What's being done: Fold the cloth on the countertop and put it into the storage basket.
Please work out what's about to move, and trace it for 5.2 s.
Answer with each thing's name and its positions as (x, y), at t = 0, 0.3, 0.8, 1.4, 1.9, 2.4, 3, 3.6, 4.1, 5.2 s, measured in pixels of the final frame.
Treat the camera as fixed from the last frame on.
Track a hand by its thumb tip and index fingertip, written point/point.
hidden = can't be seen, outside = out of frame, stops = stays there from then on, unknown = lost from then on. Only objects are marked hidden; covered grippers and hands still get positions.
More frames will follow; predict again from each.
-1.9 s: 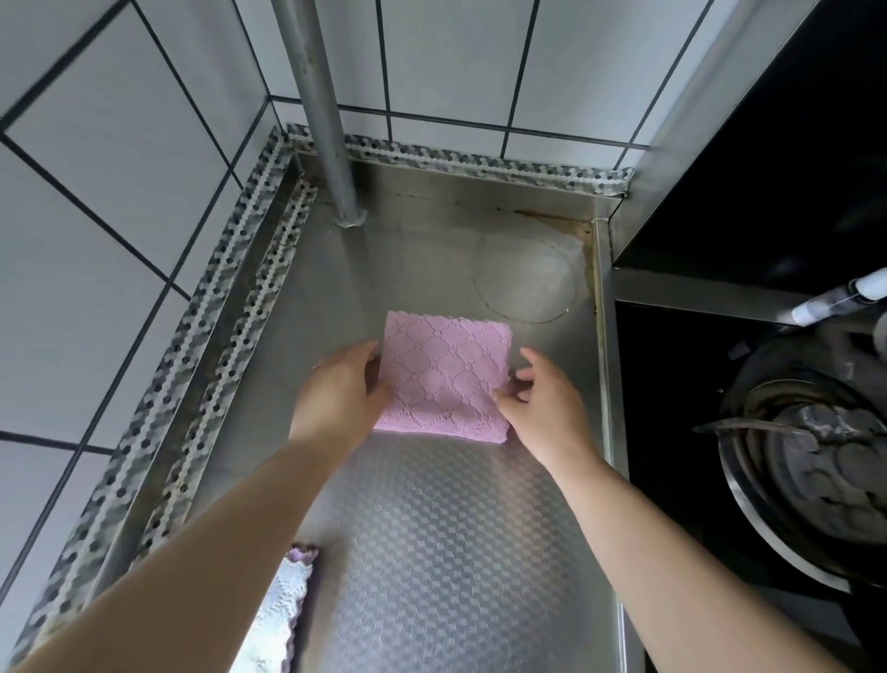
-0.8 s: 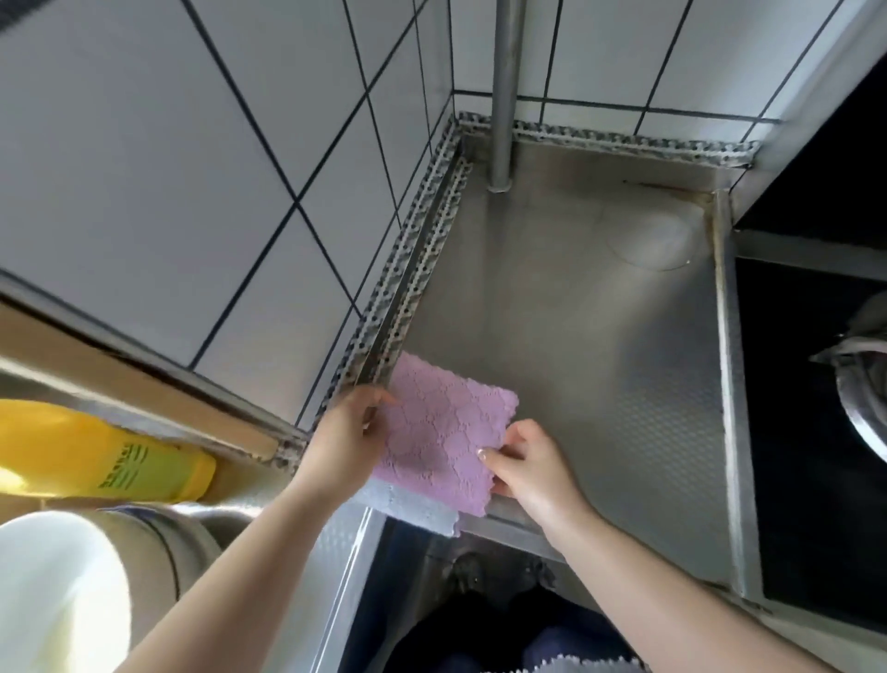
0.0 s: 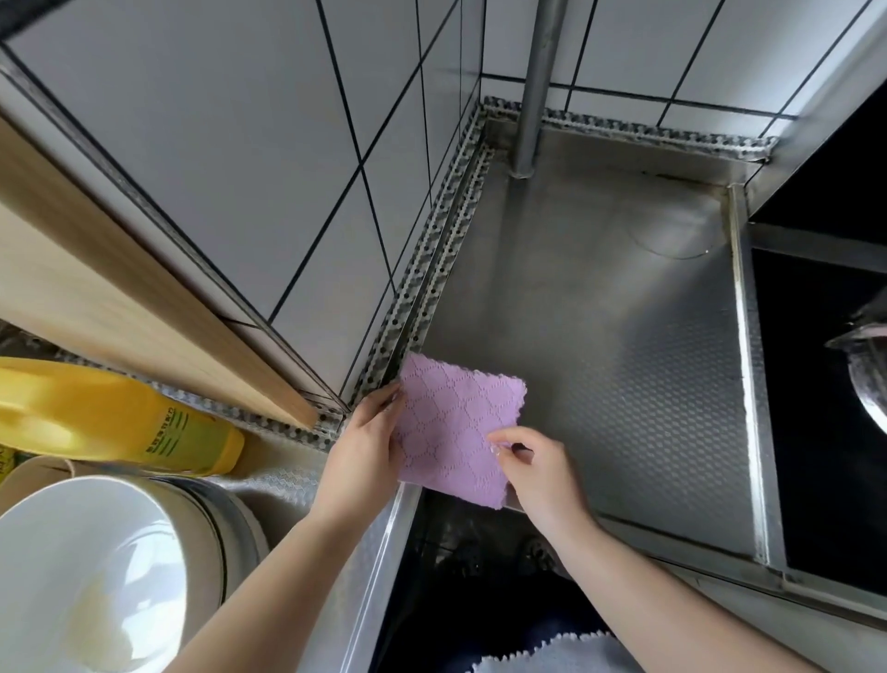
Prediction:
pink-purple quilted cloth: (459, 429) (461, 428) (459, 422) (461, 431) (579, 476) outside outside hidden hidden hidden
left hand: (382, 436)/(402, 387) (388, 432)/(406, 387) (444, 440)/(446, 405) (417, 414)/(415, 372) (557, 448)/(542, 409) outside outside unknown
right hand: (497, 451)/(482, 441) (501, 445)/(485, 435) (456, 451)/(465, 409) (491, 448)/(506, 426) (618, 499)/(613, 472) outside outside unknown

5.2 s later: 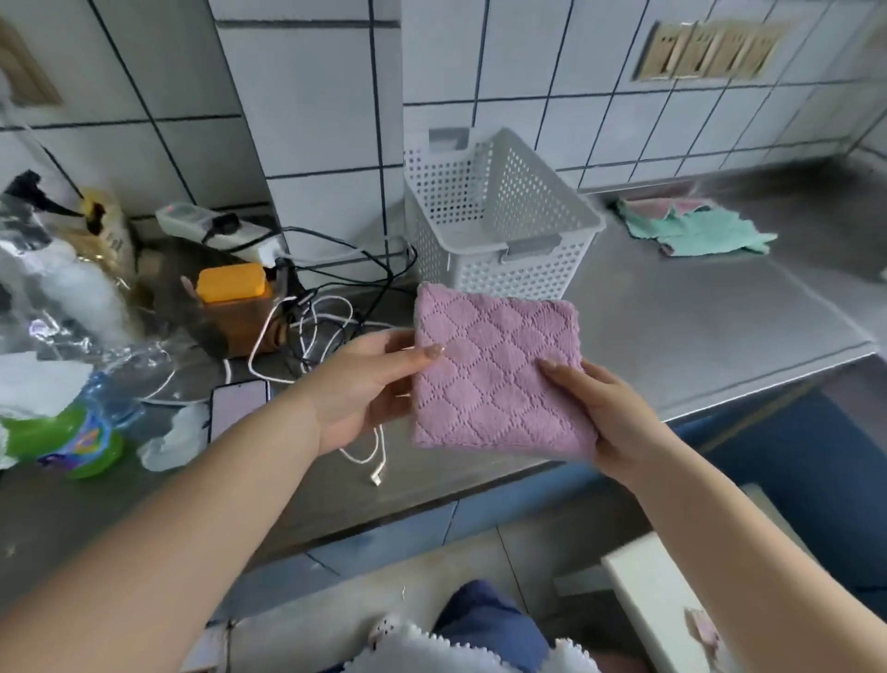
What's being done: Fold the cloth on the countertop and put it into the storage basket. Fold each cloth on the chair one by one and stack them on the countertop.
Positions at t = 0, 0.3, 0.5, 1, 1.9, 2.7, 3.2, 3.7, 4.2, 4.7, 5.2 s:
pink-purple quilted cloth: (499, 372) (520, 239) (530, 172) (475, 157) (441, 240) (441, 246) (441, 246) (441, 246) (441, 246) (441, 246) hidden
left hand: (441, 350)/(452, 339) (469, 217)/(481, 217) (486, 145)/(488, 154) (461, 152)/(460, 139) (423, 239)/(411, 241) (447, 244)/(425, 233) (440, 230)/(416, 228) (445, 215)/(441, 217) (495, 166)/(494, 157) (658, 154)/(670, 144) outside
right hand: (537, 364)/(521, 363) (563, 218)/(541, 227) (569, 150)/(549, 165) (494, 153)/(495, 154) (459, 231)/(460, 233) (447, 223)/(441, 212) (452, 240)/(463, 227) (464, 208)/(457, 201) (523, 154)/(513, 149) (696, 146)/(690, 131) outside

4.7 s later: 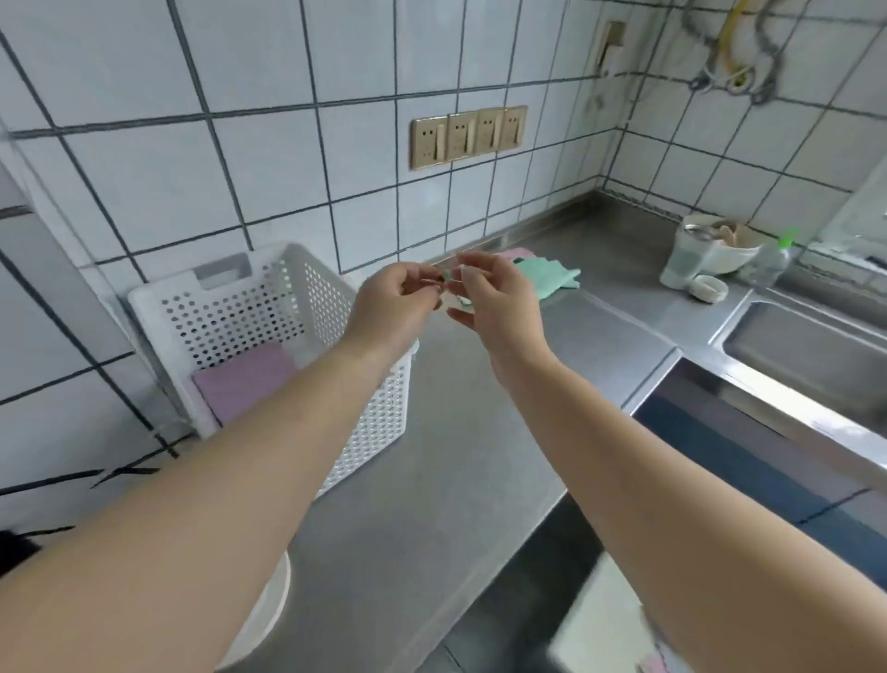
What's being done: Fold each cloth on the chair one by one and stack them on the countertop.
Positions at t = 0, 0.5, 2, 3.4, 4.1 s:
purple cloth with grey back: hidden outside (765, 661) (802, 658) (799, 638)
left hand: (435, 287)/(443, 274) (735, 455)/(743, 444) outside/(710, 615) (767, 586)/(799, 566) (780, 560)/(783, 567)
right hand: (469, 273)/(458, 259) (843, 482)/(837, 465) outside/(767, 666) (797, 591)/(782, 579) (834, 606)/(835, 606)

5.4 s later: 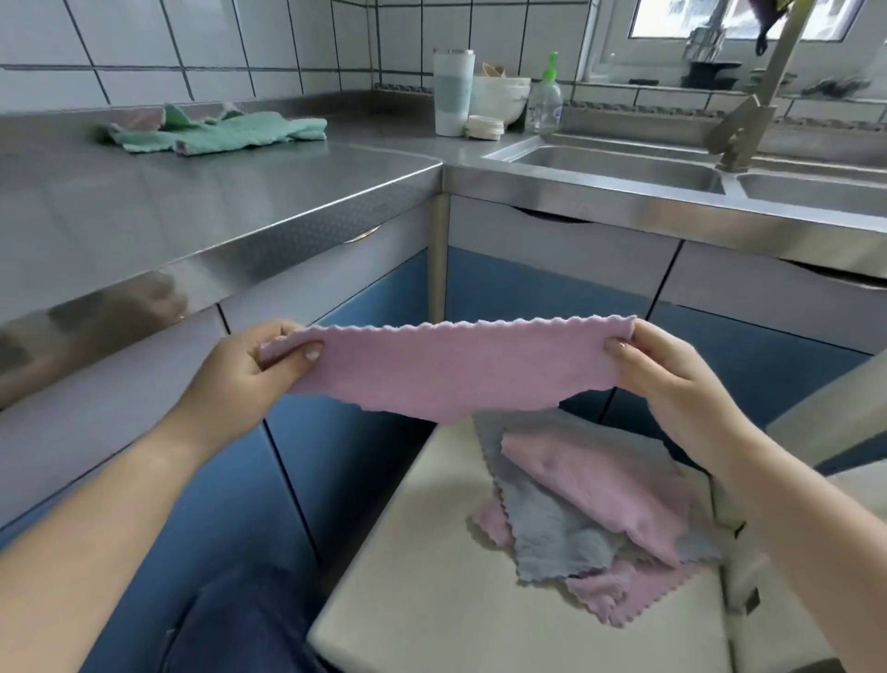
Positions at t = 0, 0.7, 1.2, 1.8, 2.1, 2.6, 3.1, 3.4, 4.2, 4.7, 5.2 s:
purple cloth with grey back: (457, 366) (443, 670) (439, 637) (441, 632) (442, 632) (442, 632) (436, 647) (439, 656) (440, 635) (431, 566) (435, 553)
left hand: (316, 345)/(325, 347) (354, 617)/(340, 640) (343, 560)/(342, 569) (343, 548)/(334, 529) (429, 621)/(436, 583) (434, 628)/(408, 587) outside outside/(390, 658) outside/(423, 658) (399, 584)/(356, 517) (400, 562)/(405, 540)
right hand: (602, 341)/(579, 338) (570, 638)/(566, 662) (556, 587)/(567, 612) (571, 589)/(571, 576) (438, 639)/(438, 581) (506, 621)/(505, 585) (479, 602)/(452, 592) (492, 619)/(465, 612) outside/(476, 657) (475, 552)/(494, 574) (478, 531)/(488, 549)

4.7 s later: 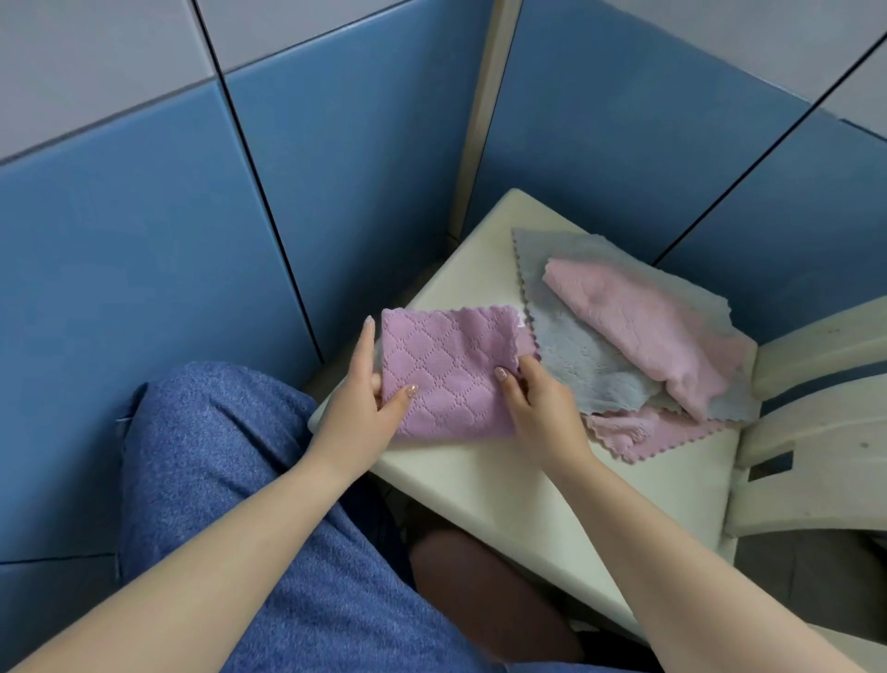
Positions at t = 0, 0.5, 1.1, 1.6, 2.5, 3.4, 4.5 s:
purple cloth with grey back: (450, 375) (454, 364) (451, 368) (451, 368) (412, 321) hidden hidden
left hand: (414, 386)/(371, 310) (415, 366)/(422, 346) (425, 359)/(438, 334) (442, 371)/(416, 324) (356, 290)/(372, 255) unknown
right hand: (499, 369)/(518, 393) (503, 351)/(511, 370) (487, 347)/(488, 315) (453, 363)/(471, 316) (459, 333)/(451, 334) unknown

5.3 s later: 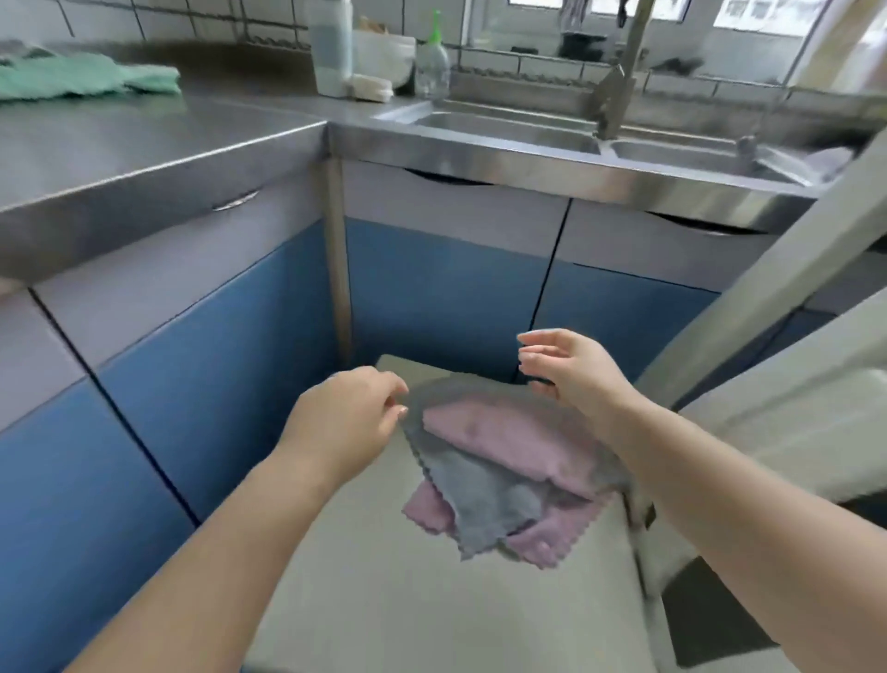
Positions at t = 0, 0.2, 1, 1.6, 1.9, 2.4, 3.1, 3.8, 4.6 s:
pink cloth with green back: (516, 438) (516, 438) (510, 440) (510, 425) (499, 356) (405, 276) (375, 538) (394, 627) (388, 605)
left hand: (403, 393)/(408, 383) (437, 423)/(439, 413) (448, 406)/(461, 386) (435, 369)/(440, 372) (401, 290)/(409, 293) (271, 202)/(273, 200) (236, 534)/(237, 546) (274, 597)/(271, 620) (273, 563)/(268, 579)
right hand: (520, 358)/(514, 340) (544, 420)/(539, 406) (571, 422)/(552, 402) (569, 394)/(574, 394) (575, 311)/(572, 310) (514, 190)/(510, 189) (477, 484)/(484, 503) (489, 544)/(507, 561) (463, 508)/(479, 516)

